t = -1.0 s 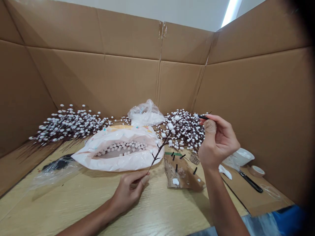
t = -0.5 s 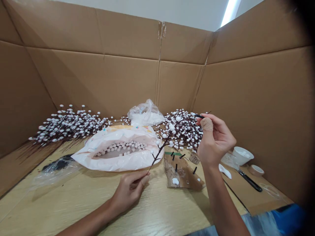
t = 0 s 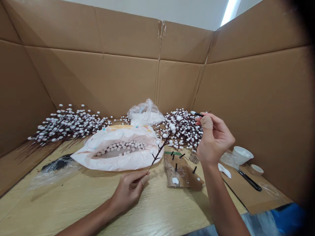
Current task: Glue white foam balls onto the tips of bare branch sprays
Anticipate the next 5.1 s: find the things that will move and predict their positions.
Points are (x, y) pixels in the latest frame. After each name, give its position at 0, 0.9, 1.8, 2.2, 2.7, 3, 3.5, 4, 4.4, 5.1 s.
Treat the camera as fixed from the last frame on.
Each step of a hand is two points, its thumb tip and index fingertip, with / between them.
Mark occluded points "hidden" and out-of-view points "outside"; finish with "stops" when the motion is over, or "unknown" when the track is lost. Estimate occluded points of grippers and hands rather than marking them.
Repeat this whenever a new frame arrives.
brown branch spray with white foam balls: (166, 140) (165, 139) (163, 138) (166, 140) (165, 140) (163, 138) (161, 134) (160, 134) (156, 132) (144, 128)
thin dark glue applicator stick: (200, 115) (200, 115) (205, 115) (200, 114) (199, 115) (202, 114) (209, 159) (211, 164) stops
right hand: (206, 117)/(204, 114) (205, 118)/(203, 115) (211, 117)/(208, 114) (204, 118)/(205, 113) (203, 119)/(203, 114) (205, 119)/(205, 114) (210, 159)/(208, 158) (207, 174)/(203, 175) (200, 173)/(195, 171) (139, 156)/(138, 160)

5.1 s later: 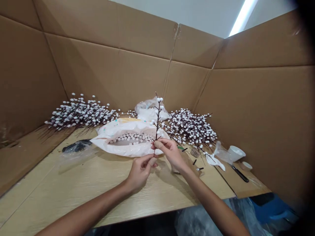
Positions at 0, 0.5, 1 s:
brown branch spray with white foam balls: (158, 121) (161, 76) (203, 64)
left hand: (157, 159)/(159, 160) (156, 158)/(157, 152) (146, 149)/(147, 147)
right hand: (155, 143)/(153, 146) (159, 103)/(158, 108) (198, 82)/(191, 91)

